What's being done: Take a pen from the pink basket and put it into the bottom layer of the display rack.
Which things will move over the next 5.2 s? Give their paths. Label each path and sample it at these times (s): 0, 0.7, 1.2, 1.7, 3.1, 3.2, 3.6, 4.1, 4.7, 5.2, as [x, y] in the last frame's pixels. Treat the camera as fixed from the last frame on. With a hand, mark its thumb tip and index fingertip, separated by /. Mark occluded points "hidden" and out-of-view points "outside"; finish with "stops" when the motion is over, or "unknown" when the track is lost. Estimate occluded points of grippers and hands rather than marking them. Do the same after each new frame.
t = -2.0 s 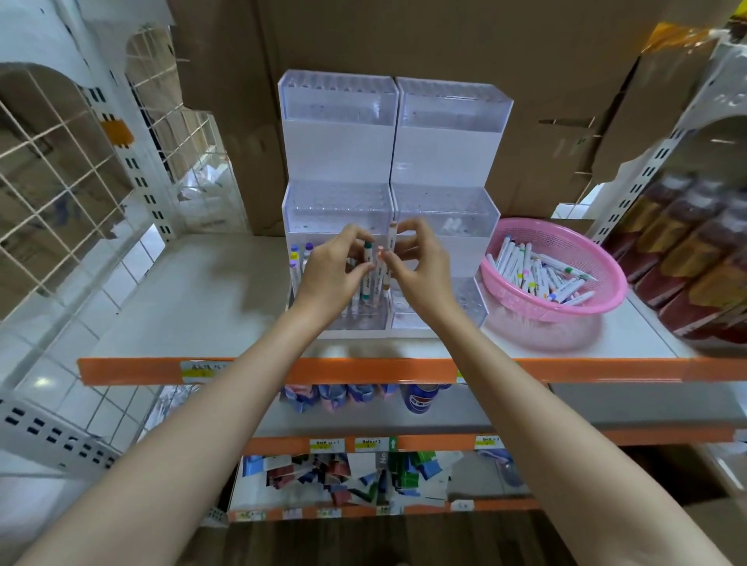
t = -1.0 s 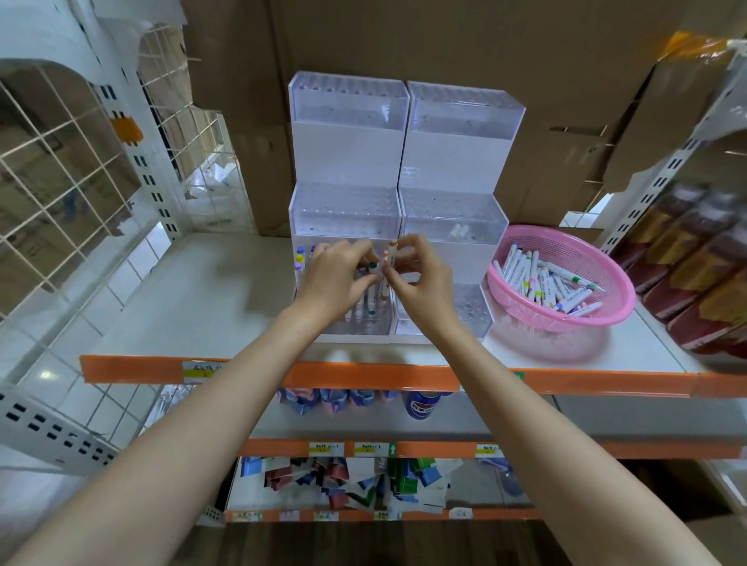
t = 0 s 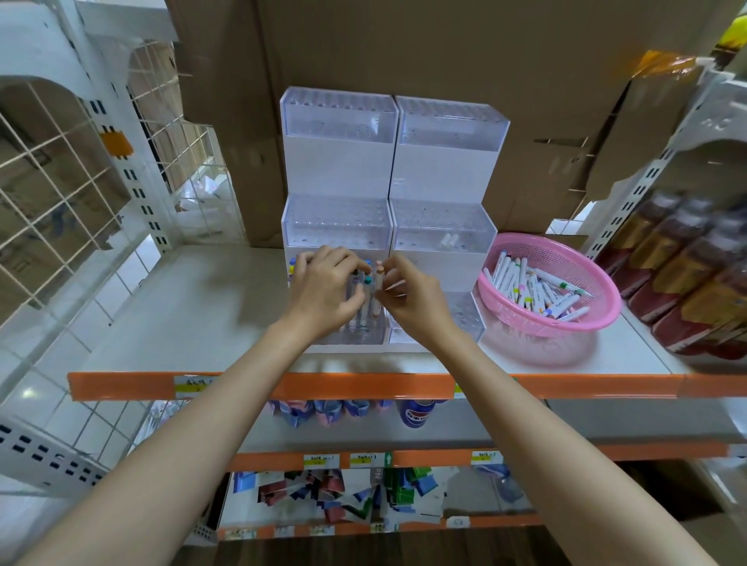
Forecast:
white pen with green cap: hidden hidden hidden hidden hidden hidden [542, 251] [506, 252] [348, 267] [285, 275]
white pen with light gray cap: hidden hidden hidden hidden hidden hidden [556, 254] [528, 251] [389, 266] [318, 278]
left hand: [361, 282]/[364, 275] [350, 285]/[353, 279] [379, 293]/[379, 276] [490, 313]/[489, 291] [545, 280]/[541, 270] unknown
right hand: [379, 291]/[383, 276] [379, 303]/[383, 287] [396, 311]/[409, 275] [513, 294]/[516, 266] unknown

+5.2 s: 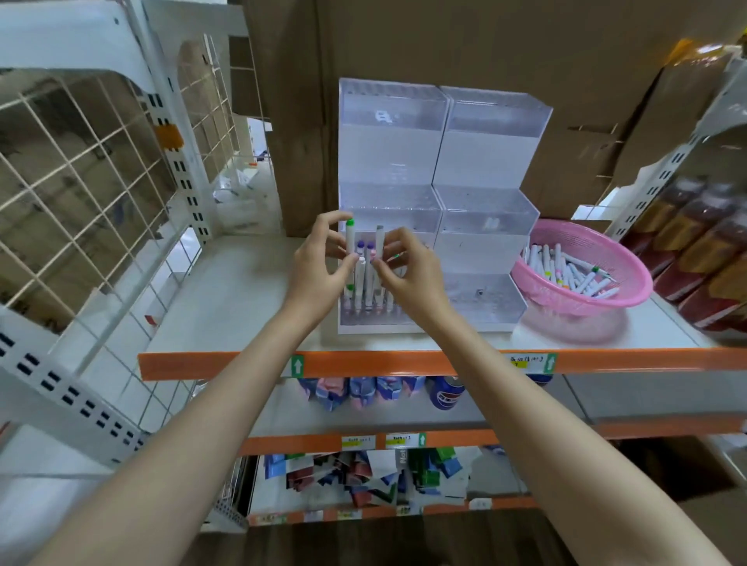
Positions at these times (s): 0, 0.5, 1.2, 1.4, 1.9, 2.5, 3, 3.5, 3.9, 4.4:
white pen with green cap: [350, 256] [347, 268] [351, 287] [349, 289] stops
white pen with light gray cap: [378, 259] [368, 264] [366, 266] [364, 269] [360, 275] [359, 288] stops
left hand: [358, 252]/[350, 215] [352, 264]/[344, 228] [352, 286]/[355, 251] [352, 289]/[353, 257] [350, 286]/[349, 268] [342, 279]/[350, 250] [341, 285]/[348, 255] [339, 276]/[348, 251] [436, 262]/[429, 238] [591, 270]/[580, 258]
right hand: [372, 258]/[384, 250] [364, 259]/[375, 250] [365, 264]/[372, 255] [363, 265]/[370, 257] [360, 272]/[365, 265] [359, 290]/[362, 278] [357, 291]/[367, 263] [364, 280]/[361, 262] [462, 265]/[461, 240] [591, 274]/[586, 253]

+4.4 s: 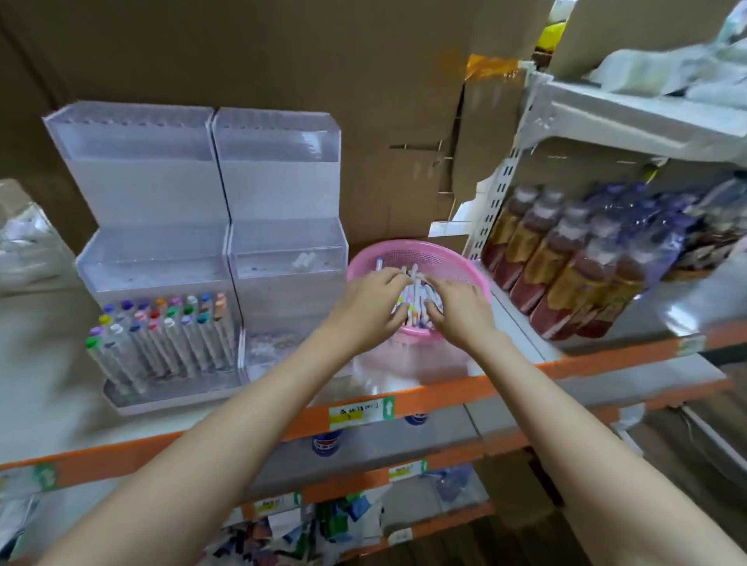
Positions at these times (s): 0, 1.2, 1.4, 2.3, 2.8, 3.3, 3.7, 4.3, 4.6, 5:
white pen with gray cap: hidden [399, 283] [400, 284] [402, 281] [369, 270] [198, 326] [120, 331] [115, 326] [117, 334] [110, 346]
white pen with blue cap: hidden [422, 288] [423, 288] [429, 278] [396, 271] [245, 321] [174, 324] [159, 323] [153, 325] [139, 331]
left hand: [406, 304]/[404, 288] [403, 296]/[396, 275] [414, 300]/[404, 283] [395, 278]/[398, 285] [370, 264]/[367, 226] [213, 316]/[203, 275] [140, 318]/[122, 280] [136, 318]/[115, 279] [137, 324]/[115, 290] [131, 331]/[113, 301]
right hand: [427, 301]/[425, 277] [415, 301]/[417, 282] [416, 303]/[425, 279] [424, 277]/[426, 268] [395, 272]/[396, 235] [242, 319]/[239, 272] [164, 318]/[168, 275] [150, 313]/[156, 274] [146, 315]/[149, 275] [130, 321]/[131, 280]

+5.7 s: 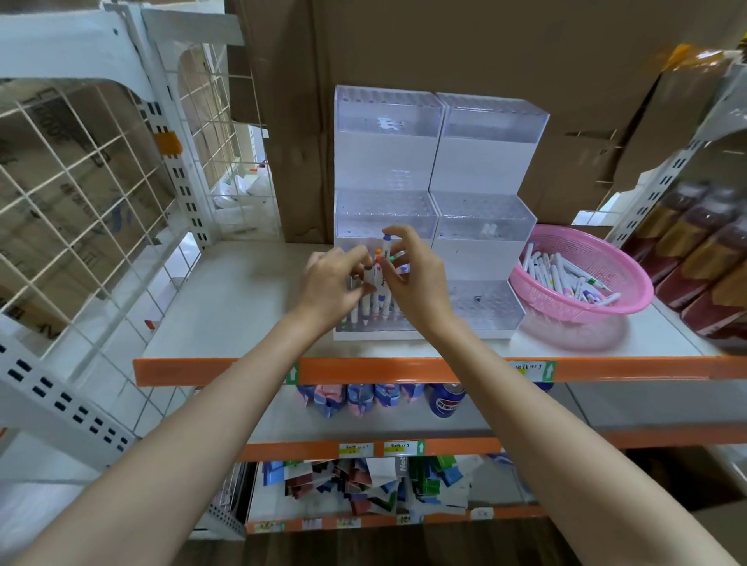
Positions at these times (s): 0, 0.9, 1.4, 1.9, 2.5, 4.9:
white pen with blue cap: [384, 273] [381, 285] [379, 291] [377, 298] stops
left hand: [372, 287]/[366, 269] [365, 277]/[368, 266] [367, 280]/[367, 271] [365, 279]/[365, 270] [432, 280]/[426, 265] [581, 248]/[589, 209]
right hand: [381, 258]/[384, 234] [379, 268]/[381, 251] [383, 281]/[386, 269] [382, 284]/[384, 272] [431, 287]/[433, 252] [579, 253]/[587, 215]

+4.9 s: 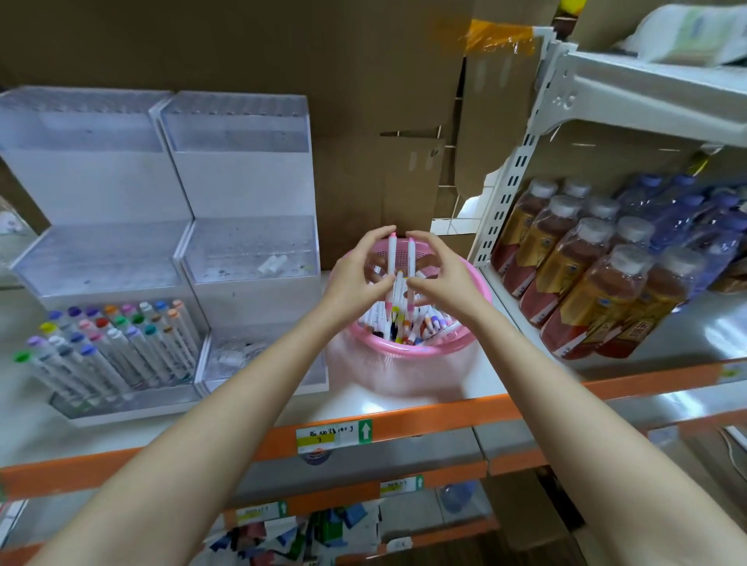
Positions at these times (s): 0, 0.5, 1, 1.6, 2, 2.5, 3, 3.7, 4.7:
white pen with bright pink cap: [391, 270] [300, 284] [120, 324] [107, 325] [110, 338] [110, 355] [113, 364] [117, 367] [124, 372]
white pen with light pink cap: [411, 274] [328, 279] [174, 320] [142, 319] [132, 326] [130, 335] [128, 342] [137, 349] [132, 355]
left hand: [395, 275]/[397, 228] [304, 282]/[303, 240] [118, 323]/[100, 271] [100, 319]/[75, 279] [99, 327]/[86, 301] [103, 339]/[91, 317] [102, 334]/[85, 329] [106, 348]/[92, 347] [96, 353]/[95, 322]
right hand: [401, 279]/[404, 233] [325, 280]/[319, 231] [166, 319]/[138, 269] [127, 318]/[112, 261] [109, 320]/[115, 284] [108, 324]/[114, 294] [104, 321]/[110, 298] [119, 327]/[120, 308] [117, 333]/[120, 318]

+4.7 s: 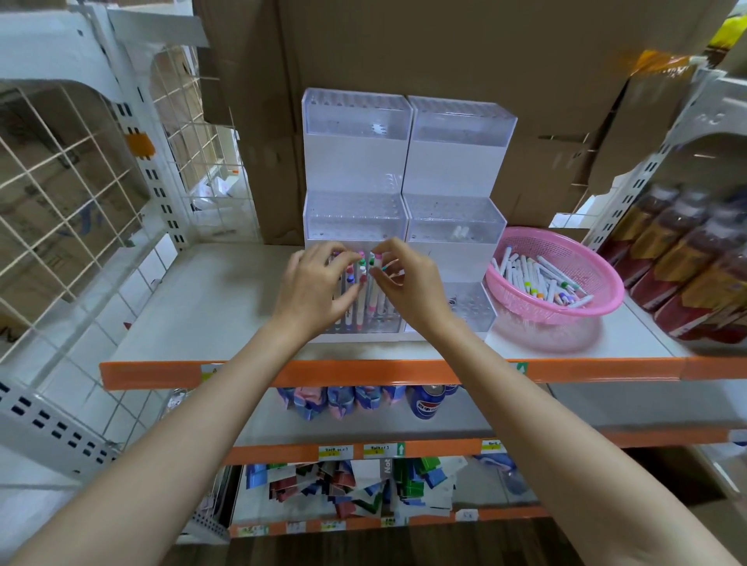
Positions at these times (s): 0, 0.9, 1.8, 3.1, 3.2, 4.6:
white pen with beige cap: hidden hidden hidden [536, 273] [534, 273] [490, 258]
white pen with orange cap: hidden hidden hidden [536, 280] [538, 281] [508, 256]
left hand: [355, 281]/[354, 260] [347, 295]/[351, 262] [440, 274]/[433, 241] [540, 281]/[532, 279] [538, 278]/[524, 283] [494, 251]/[502, 212]
right hand: [374, 268]/[379, 257] [373, 287]/[375, 282] [440, 281]/[437, 253] [534, 282]/[542, 287] [533, 280]/[539, 289] [510, 248]/[512, 215]

